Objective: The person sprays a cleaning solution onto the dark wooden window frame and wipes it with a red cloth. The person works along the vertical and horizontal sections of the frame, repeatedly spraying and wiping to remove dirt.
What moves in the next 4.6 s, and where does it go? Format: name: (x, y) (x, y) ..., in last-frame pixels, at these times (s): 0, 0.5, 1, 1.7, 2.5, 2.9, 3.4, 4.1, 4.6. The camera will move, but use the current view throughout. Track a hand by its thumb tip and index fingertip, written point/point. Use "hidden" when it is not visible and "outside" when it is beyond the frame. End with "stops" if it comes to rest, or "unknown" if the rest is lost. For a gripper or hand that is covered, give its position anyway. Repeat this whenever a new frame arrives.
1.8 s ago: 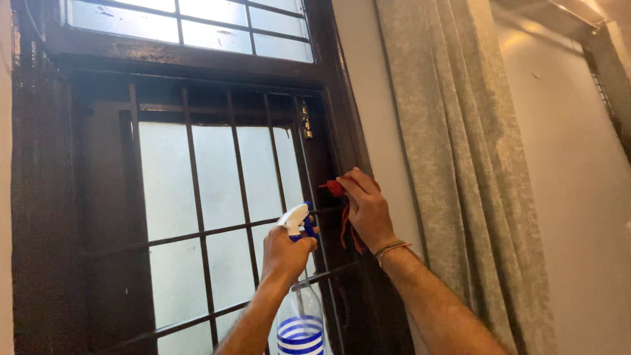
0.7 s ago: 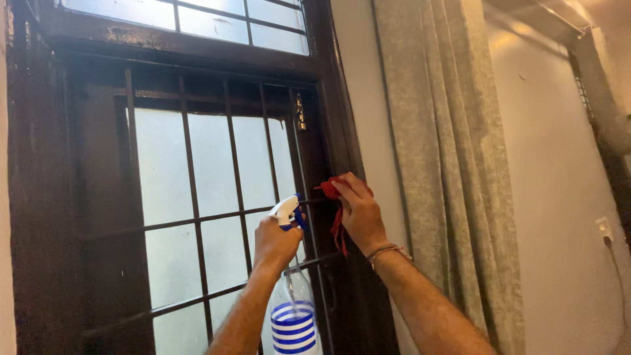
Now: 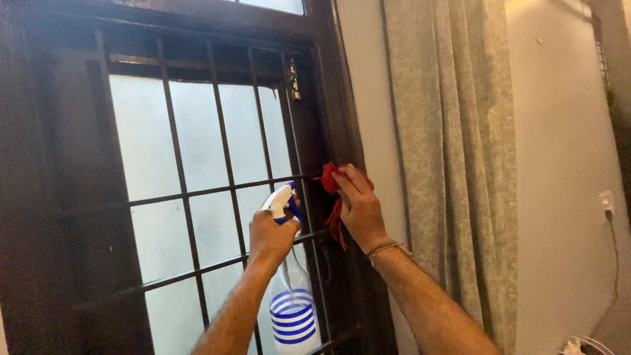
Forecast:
blue-striped spray bottle: (290, 270) (292, 293) (285, 325) (277, 354) outside outside outside outside outside
red cloth: (333, 184) (337, 209) (339, 226) (327, 232) (333, 250) (322, 260) (320, 248) (318, 259) (317, 261)
left hand: (292, 220)/(294, 201) (297, 246)/(295, 216) (289, 281)/(289, 247) (281, 316)/(282, 275) (285, 330)/(282, 285) (284, 344)/(284, 298) (283, 353)/(281, 305) outside/(278, 316) (280, 354)/(273, 307)
right hand: (339, 190)/(335, 174) (346, 216)/(337, 201) (349, 236)/(340, 219) (335, 248)/(328, 227) (334, 245)/(336, 236) (319, 258)/(327, 247) (315, 245)/(317, 246) (314, 261)/(323, 264) (314, 264)/(322, 268)

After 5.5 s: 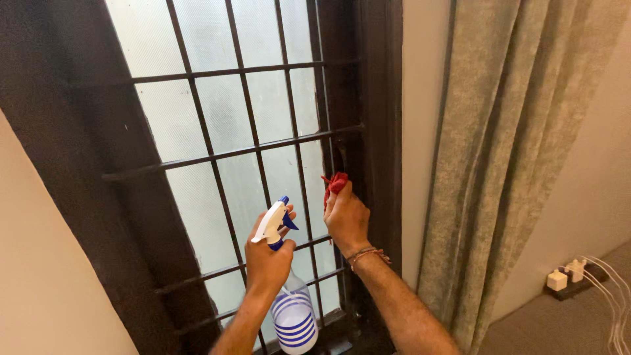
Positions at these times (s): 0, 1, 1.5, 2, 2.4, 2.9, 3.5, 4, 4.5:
blue-striped spray bottle: (287, 277) (285, 291) (283, 298) (274, 280) (255, 251) (256, 253) (259, 260) (260, 271) (263, 279)
red cloth: (336, 185) (336, 206) (335, 220) (319, 187) (293, 163) (294, 163) (300, 171) (301, 180) (303, 189)
left hand: (287, 242)/(284, 205) (283, 255)/(281, 218) (282, 262)/(279, 225) (271, 245)/(267, 206) (254, 212)/(255, 175) (255, 213)/(255, 177) (256, 222)/(254, 186) (257, 233)/(253, 194) (260, 241)/(258, 203)
right hand: (332, 187)/(340, 190) (332, 207)/(341, 210) (335, 224)/(340, 221) (312, 192)/(315, 190) (289, 147)/(292, 155) (291, 155)/(289, 162) (291, 171)/(293, 175) (293, 181)/(294, 185) (295, 191)/(295, 193)

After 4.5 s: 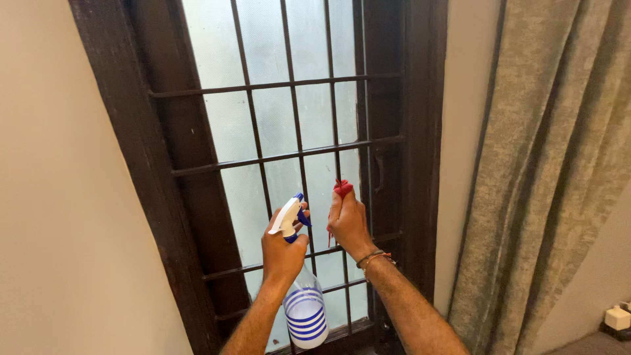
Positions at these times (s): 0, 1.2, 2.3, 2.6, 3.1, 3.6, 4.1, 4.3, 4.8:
blue-striped spray bottle: (301, 272) (299, 293) (280, 287) (273, 276) (267, 266) (266, 268) (266, 269) (266, 272) (266, 286)
red cloth: (341, 192) (341, 220) (333, 211) (312, 192) (299, 188) (295, 190) (297, 201) (297, 204) (299, 213)
left hand: (300, 237)/(300, 202) (299, 258)/(297, 222) (277, 251)/(272, 215) (269, 240)/(265, 203) (262, 226)/(257, 192) (261, 230)/(256, 196) (265, 233)/(261, 203) (265, 235)/(262, 203) (265, 246)/(261, 214)
right hand: (333, 193)/(333, 196) (335, 222)/(344, 221) (331, 218)/(332, 199) (309, 185)/(315, 177) (299, 163)/(291, 164) (297, 169)/(293, 172) (300, 183)/(297, 190) (300, 186)/(298, 192) (300, 198)/(303, 202)

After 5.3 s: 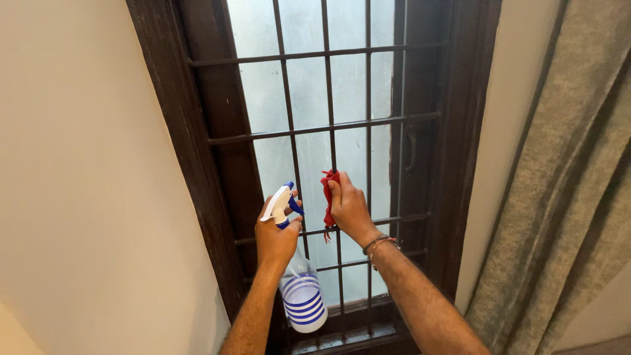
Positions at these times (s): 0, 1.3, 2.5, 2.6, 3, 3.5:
blue-striped spray bottle: (296, 259) (289, 282) (278, 265) (278, 259) (270, 238) (270, 238)
red cloth: (330, 194) (335, 221) (305, 180) (299, 175) (288, 166) (289, 168)
left hand: (296, 223)/(294, 192) (289, 245)/(288, 215) (275, 226)/(271, 195) (275, 221)/(270, 191) (265, 199)/(260, 169) (263, 200)/(258, 170)
right hand: (332, 180)/(332, 184) (329, 217)/(343, 214) (307, 177)/(307, 164) (301, 165)/(301, 155) (292, 138)/(288, 141) (288, 140)/(287, 150)

